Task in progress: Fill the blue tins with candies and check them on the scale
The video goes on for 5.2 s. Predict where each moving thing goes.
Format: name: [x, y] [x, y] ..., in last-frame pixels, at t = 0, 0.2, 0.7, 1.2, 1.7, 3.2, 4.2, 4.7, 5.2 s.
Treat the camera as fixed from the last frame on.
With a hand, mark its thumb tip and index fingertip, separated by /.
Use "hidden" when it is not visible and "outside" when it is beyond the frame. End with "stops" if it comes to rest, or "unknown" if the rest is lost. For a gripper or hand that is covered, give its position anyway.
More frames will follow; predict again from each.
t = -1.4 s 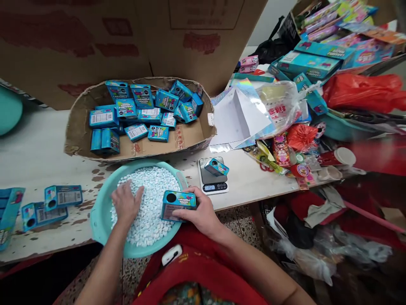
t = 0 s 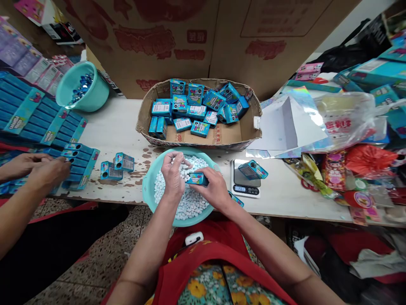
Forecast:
blue candy tin: [197, 179] [197, 176] [200, 179] [199, 178] [210, 176] [195, 180] [202, 177] [237, 198] [296, 197]
left hand: [182, 154]/[180, 157] [184, 153]/[181, 155] [183, 152]/[187, 157] [180, 152]/[186, 166] [201, 172]/[199, 169] [180, 159]/[180, 163] [179, 156]/[179, 160] [201, 166]/[200, 166] [254, 170]/[258, 159]
right hand: [191, 185]/[194, 173] [193, 184]/[196, 172] [195, 183]/[199, 172] [196, 184]/[200, 173] [208, 184]/[213, 171] [192, 187]/[194, 176] [199, 184]/[203, 172] [234, 208]/[236, 192] [297, 198]/[306, 201]

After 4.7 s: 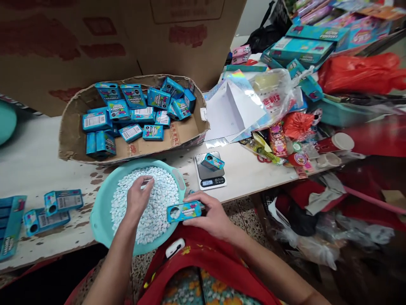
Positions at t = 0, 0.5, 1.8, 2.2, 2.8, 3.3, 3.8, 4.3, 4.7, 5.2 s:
blue candy tin: [213, 162] [213, 161] [165, 188] [169, 183] [65, 190] [79, 188] stops
blue candy tin: [184, 211] [251, 178] [234, 183] [234, 183] [246, 179] [238, 169] [211, 165] [211, 165] [211, 165] [204, 164]
left hand: [153, 180]/[154, 179] [209, 165]/[211, 154] [129, 186]/[134, 177] [155, 197]/[157, 172] [64, 193]/[42, 197] [137, 191]/[130, 183] [155, 190]/[154, 187] [152, 187]/[151, 184] [154, 184]/[152, 180] [149, 185]/[149, 194]
right hand: [183, 224]/[184, 203] [251, 179]/[259, 178] [159, 198]/[162, 183] [162, 194]/[167, 179] [245, 173]/[252, 170] [231, 170]/[238, 162] [222, 167]/[228, 157] [235, 175]/[235, 172] [233, 174]/[232, 170] [200, 170]/[204, 160]

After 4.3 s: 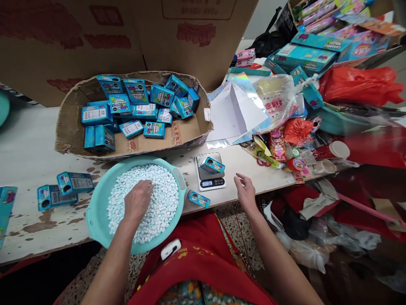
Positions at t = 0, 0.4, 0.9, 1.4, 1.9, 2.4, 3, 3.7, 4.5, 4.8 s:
blue candy tin: [213, 166] [213, 166] [207, 165] [158, 197] [165, 192] [217, 164] [216, 164] [216, 164] [88, 207] [39, 227]
left hand: [153, 185]/[152, 182] [154, 183]/[153, 179] [150, 184]/[149, 193] [104, 181]/[120, 197] [118, 168]/[133, 185] [148, 187]/[144, 182] [149, 186]/[150, 185] [148, 194]/[150, 189] [91, 216]/[60, 209] [60, 221]/[36, 232]
right hand: [237, 178]/[237, 175] [235, 177]/[233, 173] [204, 171]/[208, 161] [152, 206]/[154, 192] [161, 200]/[163, 187] [217, 167]/[223, 161] [239, 181]/[241, 178] [220, 176]/[229, 163] [185, 192]/[190, 169] [196, 206]/[202, 189]

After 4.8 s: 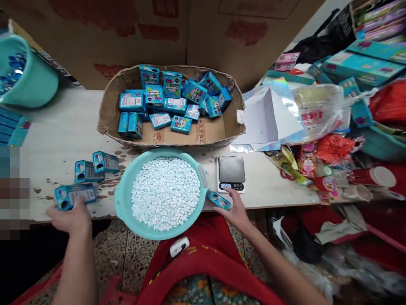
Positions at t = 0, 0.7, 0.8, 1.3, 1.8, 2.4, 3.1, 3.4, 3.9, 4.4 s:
blue candy tin: [219, 200] [238, 167] [238, 168] [238, 168] [239, 169] [187, 190] [212, 192] [246, 171] [249, 168] hidden
blue candy tin: [181, 125] [181, 125] [181, 125] [181, 125] [181, 125] [181, 125] [181, 125] [181, 125] [189, 121] [259, 157]
left hand: [91, 194]/[72, 199] [190, 187]/[185, 185] [186, 184]/[181, 188] [160, 166]/[165, 170] [161, 170]/[164, 177] [161, 168]/[168, 179] [172, 178]/[168, 179] [174, 133]/[169, 126] [198, 126]/[184, 113] [226, 170]/[218, 141]
right hand: [217, 206]/[223, 190] [245, 172]/[254, 163] [255, 175]/[260, 168] [266, 175]/[257, 169] [239, 172]/[246, 167] [184, 198]/[189, 185] [211, 201]/[216, 186] [247, 174]/[252, 168] [290, 184]/[294, 178] [276, 159]/[264, 145]

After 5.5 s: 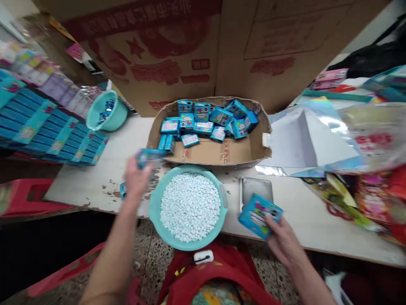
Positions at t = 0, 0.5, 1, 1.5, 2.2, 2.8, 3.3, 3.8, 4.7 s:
blue candy tin: [151, 157] [128, 164] [125, 168] [125, 168] [125, 168] hidden hidden hidden hidden
blue candy tin: [260, 216] [236, 198] [203, 203] [239, 208] [212, 200] [200, 203] [198, 202] [196, 200] [200, 197]
left hand: [156, 163]/[145, 154] [134, 161]/[124, 159] [207, 209]/[203, 192] [186, 200]/[175, 195] unknown
right hand: [269, 214]/[265, 206] [238, 197]/[240, 189] [216, 200]/[210, 196] [235, 201]/[233, 195] [210, 207]/[210, 196] [196, 214]/[197, 199] [194, 210]/[196, 195] [193, 204]/[194, 193] [197, 204]/[200, 191]

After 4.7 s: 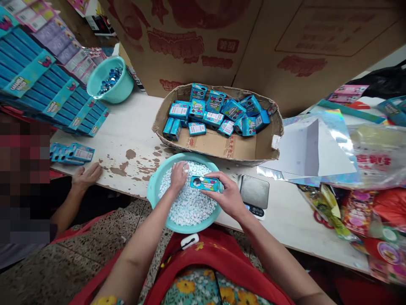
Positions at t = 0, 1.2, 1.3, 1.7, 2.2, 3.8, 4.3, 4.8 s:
blue candy tin: [205, 183] [197, 189] [197, 189] [195, 190] [199, 190] [264, 187] stops
blue candy tin: [176, 129] [176, 129] [176, 129] [176, 129] [176, 129] [198, 175] [211, 202] [216, 191]
left hand: [191, 165]/[188, 164] [179, 165]/[180, 170] [180, 166]/[180, 171] [177, 168]/[177, 174] [173, 171]/[173, 177] [206, 165]/[198, 159] [191, 174]/[180, 171] unknown
right hand: [202, 189]/[206, 177] [192, 194]/[195, 183] [192, 194]/[195, 184] [190, 197]/[193, 186] [195, 201]/[200, 188] [218, 202]/[223, 187] [217, 214]/[222, 200] [217, 200]/[223, 190]

